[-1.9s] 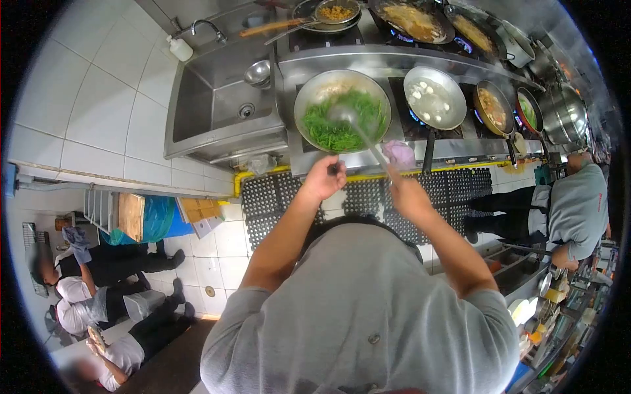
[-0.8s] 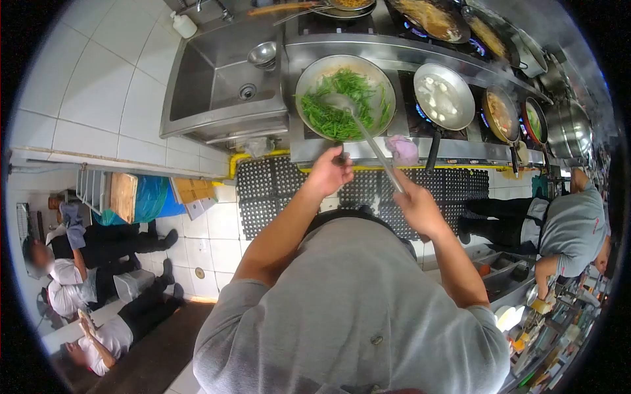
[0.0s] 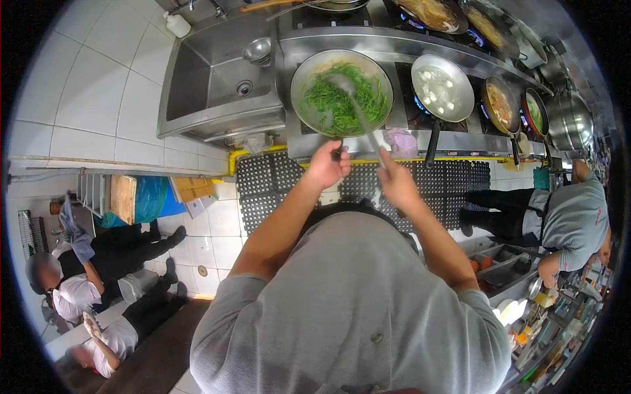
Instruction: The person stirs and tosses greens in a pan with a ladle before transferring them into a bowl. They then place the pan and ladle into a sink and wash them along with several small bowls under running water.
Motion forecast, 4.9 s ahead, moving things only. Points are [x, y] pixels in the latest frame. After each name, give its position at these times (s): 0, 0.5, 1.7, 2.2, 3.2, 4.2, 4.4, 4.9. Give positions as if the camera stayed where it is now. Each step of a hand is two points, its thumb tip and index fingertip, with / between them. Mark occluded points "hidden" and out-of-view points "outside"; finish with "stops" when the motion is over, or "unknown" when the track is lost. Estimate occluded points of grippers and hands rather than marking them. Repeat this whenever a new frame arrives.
large silver frying pan: [341, 94] [343, 93] [343, 93] [343, 93] [340, 97] [337, 107] [341, 108] [359, 107]
long-handled steel ladle: [362, 117] [356, 141] [370, 128] [354, 125] [357, 129] [370, 142] [391, 172] [406, 164]
left hand: [340, 142]/[345, 149] [340, 143]/[344, 149] [336, 139]/[340, 146] [326, 140]/[340, 154] [328, 144]/[338, 154] [347, 164]/[340, 171] [345, 156]/[338, 164] [353, 163]/[347, 170]
right hand: [381, 174]/[383, 152] [386, 188]/[383, 162] [396, 180]/[396, 156] [381, 172]/[381, 150] [382, 181]/[381, 156] [408, 199]/[407, 171] [436, 235]/[434, 206] [434, 221]/[435, 191]

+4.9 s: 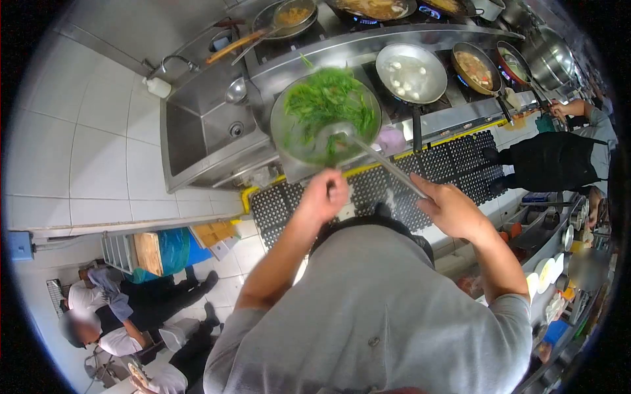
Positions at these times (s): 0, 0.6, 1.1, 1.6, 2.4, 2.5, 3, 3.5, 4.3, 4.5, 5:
large silver frying pan: [326, 120] [325, 110] [323, 110] [326, 130] [305, 80] [307, 66] [323, 117] [321, 103] [323, 119] [318, 100] [319, 110]
long-handled steel ladle: [380, 159] [365, 141] [335, 133] [380, 181] [379, 101] [371, 106] [364, 150] [368, 141] [360, 133] [366, 156] [373, 132]
left hand: [337, 173]/[333, 181] [335, 161]/[332, 167] [333, 156]/[339, 160] [339, 179]/[335, 185] [340, 144]/[337, 148] [344, 139]/[342, 146] [339, 164]/[335, 169] [341, 165]/[337, 172] [336, 170]/[332, 175] [332, 152]/[327, 159] [336, 163]/[332, 170]
right hand: [423, 204]/[417, 175] [403, 190]/[401, 164] [367, 162]/[362, 141] [425, 220]/[415, 193] [391, 166]/[397, 142] [375, 159]/[375, 137] [412, 204]/[408, 175] [413, 200]/[411, 170] [400, 193]/[400, 167] [417, 207]/[411, 174] [414, 204]/[414, 175]

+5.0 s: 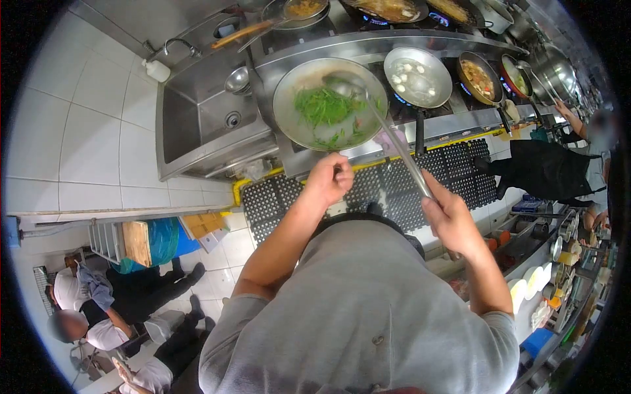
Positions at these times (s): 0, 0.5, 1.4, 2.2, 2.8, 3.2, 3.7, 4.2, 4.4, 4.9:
large silver frying pan: [330, 104] [328, 102] [328, 102] [328, 111] [325, 95] [328, 112] [326, 104] [329, 103] [328, 91] [327, 103]
long-handled steel ladle: [387, 132] [371, 128] [381, 135] [372, 146] [374, 154] [374, 156] [370, 153] [373, 154] [365, 128] [379, 100]
left hand: [344, 160]/[339, 167] [346, 160]/[342, 163] [344, 159]/[341, 164] [337, 160]/[334, 165] [338, 150]/[334, 159] [337, 170]/[333, 178] [334, 164]/[330, 172] [336, 157]/[332, 165] [336, 157]/[333, 164] [339, 152]/[341, 156]
right hand: [424, 206]/[423, 177] [394, 168]/[382, 157] [428, 203]/[426, 175] [422, 206]/[417, 175] [419, 207]/[414, 177] [415, 209]/[412, 179] [411, 204]/[406, 176] [410, 200]/[405, 173] [395, 177]/[394, 151] [407, 166]/[408, 139]

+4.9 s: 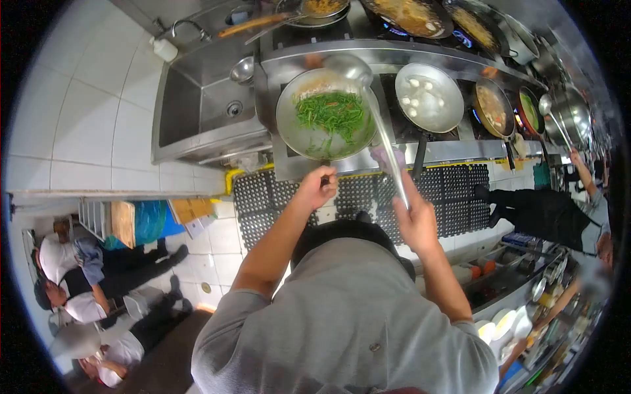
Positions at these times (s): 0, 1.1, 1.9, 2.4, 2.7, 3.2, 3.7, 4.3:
large silver frying pan: [327, 114] [330, 112] [325, 110] [323, 141] [422, 220] [403, 307] [459, 310] [496, 301]
long-handled steel ladle: [381, 125] [353, 140] [362, 127] [348, 182] [417, 301] [372, 322] [425, 344] [471, 331]
left hand: [331, 167]/[333, 172] [325, 177]/[337, 174] [333, 151]/[335, 161] [289, 206]/[280, 208] [320, 270]/[317, 264] [352, 294]/[347, 291] [413, 302]/[409, 298] [469, 286]/[469, 280]
right hand: [397, 200]/[403, 172] [392, 185]/[386, 161] [394, 172]/[391, 149] [335, 258]/[352, 239] [327, 317]/[355, 321] [334, 343]/[341, 329] [382, 370]/[390, 353] [443, 351]/[451, 336]

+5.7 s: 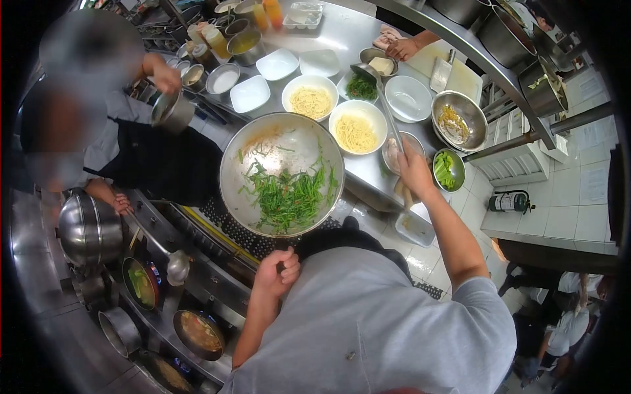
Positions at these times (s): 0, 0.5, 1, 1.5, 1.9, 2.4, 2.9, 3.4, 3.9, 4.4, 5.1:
large silver frying pan: [282, 174] [297, 184] [293, 234] [321, 264] [356, 278] [369, 274] [339, 281] [321, 252] [315, 191] [296, 139] [296, 149]
long-handled steel ladle: [388, 113] [390, 120] [369, 248] [397, 300] [410, 272] [410, 297] [394, 311] [379, 278] [402, 212] [370, 67] [355, 70]
left hand: [286, 251]/[286, 255] [305, 263]/[310, 263] [320, 286]/[318, 295] [344, 306]/[343, 312] [377, 320]/[377, 324] [407, 312]/[406, 315] [370, 318]/[371, 324] [345, 310]/[345, 312] [344, 269]/[344, 270] [327, 221]/[329, 223] [326, 227]/[329, 226]
right hand: [401, 154]/[405, 138] [410, 160]/[410, 143] [440, 280]/[427, 261] [449, 320]/[440, 303] [451, 296]/[446, 283] [440, 324]/[428, 309] [443, 317]/[423, 323] [426, 318]/[411, 305] [464, 244]/[437, 244] [404, 88]/[383, 88] [380, 103]/[376, 88]

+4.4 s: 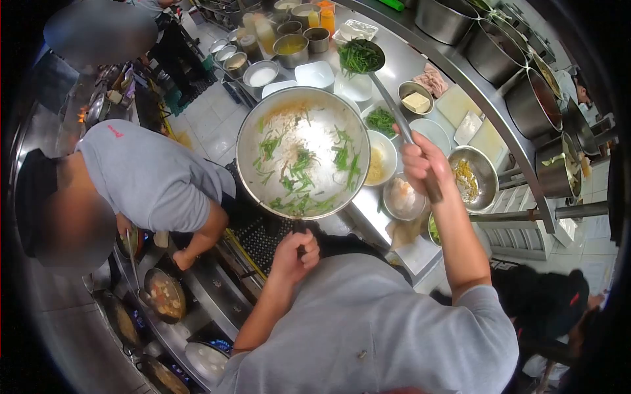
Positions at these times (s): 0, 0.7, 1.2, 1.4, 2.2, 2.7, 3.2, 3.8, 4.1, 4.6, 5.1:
large silver frying pan: [303, 153] [301, 161] [301, 179] [308, 195] [334, 285] [353, 306] [343, 319] [331, 326] [335, 325] [336, 270] [318, 204]
long-handled steel ladle: [390, 104] [382, 102] [387, 149] [357, 190] [397, 316] [408, 329] [398, 328] [366, 363] [374, 361] [424, 288] [398, 113]
left hand: [307, 235]/[308, 238] [304, 241]/[308, 240] [313, 253]/[312, 257] [315, 272]/[315, 273] [323, 338]/[322, 340] [351, 350]/[350, 351] [355, 352]/[354, 354] [346, 347]/[346, 351] [347, 354]/[346, 357] [336, 333]/[335, 334] [314, 290]/[313, 285]
right hand: [417, 133]/[397, 128] [397, 141]/[398, 125] [423, 207]/[413, 184] [391, 251]/[387, 227] [436, 341]/[426, 335] [442, 351]/[437, 341] [424, 352]/[422, 339] [390, 365]/[381, 367] [406, 364]/[389, 367] [465, 321]/[438, 315] [404, 131]/[398, 132]

